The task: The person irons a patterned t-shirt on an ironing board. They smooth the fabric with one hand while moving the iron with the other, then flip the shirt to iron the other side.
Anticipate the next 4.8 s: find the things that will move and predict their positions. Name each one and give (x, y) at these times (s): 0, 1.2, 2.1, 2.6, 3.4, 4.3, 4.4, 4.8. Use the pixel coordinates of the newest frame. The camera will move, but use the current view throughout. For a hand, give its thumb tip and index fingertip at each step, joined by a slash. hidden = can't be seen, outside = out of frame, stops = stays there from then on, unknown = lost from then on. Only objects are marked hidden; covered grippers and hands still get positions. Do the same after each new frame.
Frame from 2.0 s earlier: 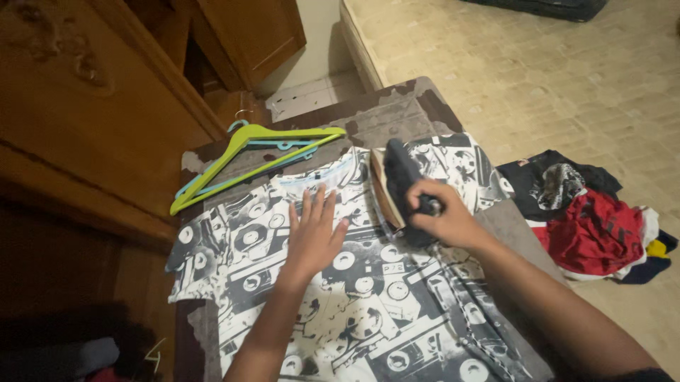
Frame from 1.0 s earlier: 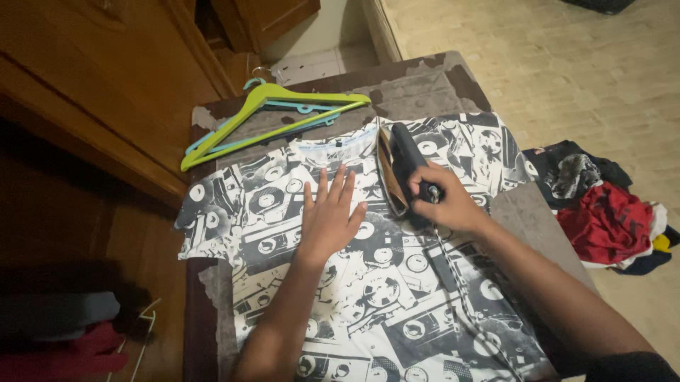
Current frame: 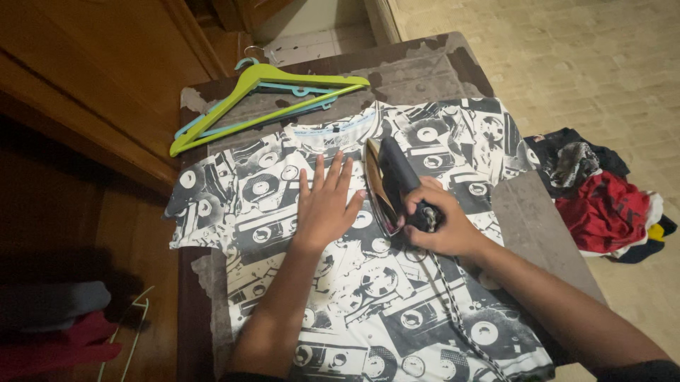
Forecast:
dark blue and gold clothes iron: (394, 187) (399, 199) (397, 205) (396, 211) (397, 218) (415, 278) (418, 285) (429, 302)
left hand: (361, 193)/(347, 160) (354, 191)/(344, 160) (348, 186)/(344, 157) (346, 186)/(341, 156) (345, 186)/(342, 157) (362, 264)/(355, 222) (364, 273)/(355, 229) (372, 278)/(355, 230)
right hand: (409, 228)/(414, 213) (419, 255)/(414, 216) (419, 251)/(429, 241) (420, 259)/(430, 246) (416, 269)/(426, 258) (433, 344)/(443, 339) (435, 353)/(447, 348) (446, 372)/(456, 371)

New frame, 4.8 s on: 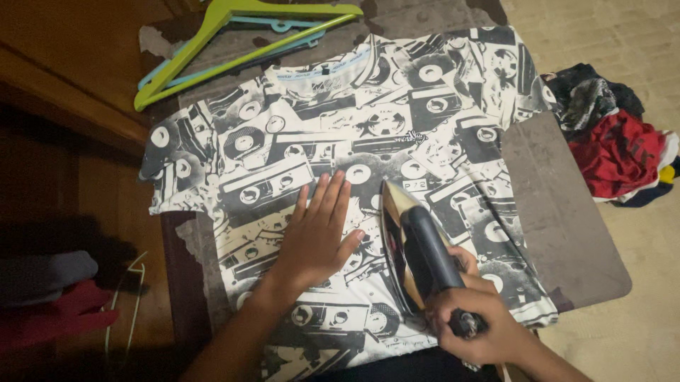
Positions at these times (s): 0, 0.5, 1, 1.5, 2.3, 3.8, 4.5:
dark blue and gold clothes iron: (422, 255) (419, 258) (412, 255) (380, 273) (362, 253) (362, 205) (361, 177)
left hand: (362, 233)/(343, 182) (362, 292)/(335, 244) (352, 302)/(321, 256) (350, 305)/(317, 263) (344, 303)/(306, 262) (307, 167)/(287, 135) (306, 169)/(287, 137)
right hand: (437, 324)/(448, 323) (434, 331)/(442, 329) (429, 329)/(438, 327) (418, 342)/(424, 339) (405, 313)/(412, 307) (393, 264)/(400, 255) (386, 231)/(391, 222)

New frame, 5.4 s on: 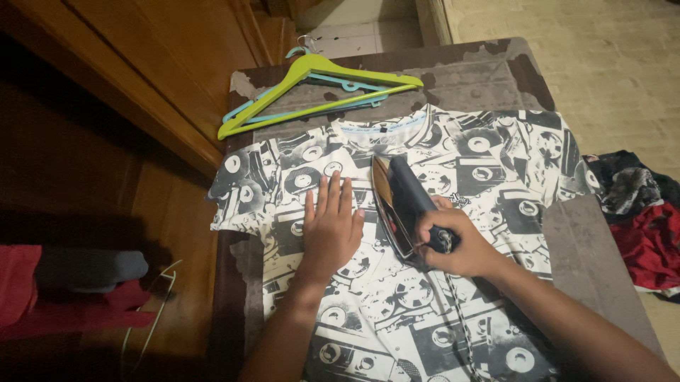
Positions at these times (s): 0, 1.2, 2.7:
dark blue and gold clothes iron: (405, 207) (432, 196) (463, 169)
left hand: (361, 211)/(347, 181) (384, 178)/(377, 147) (392, 182)/(391, 152)
right hand: (424, 253)/(431, 243) (444, 241)/(453, 232) (469, 208)/(480, 200)

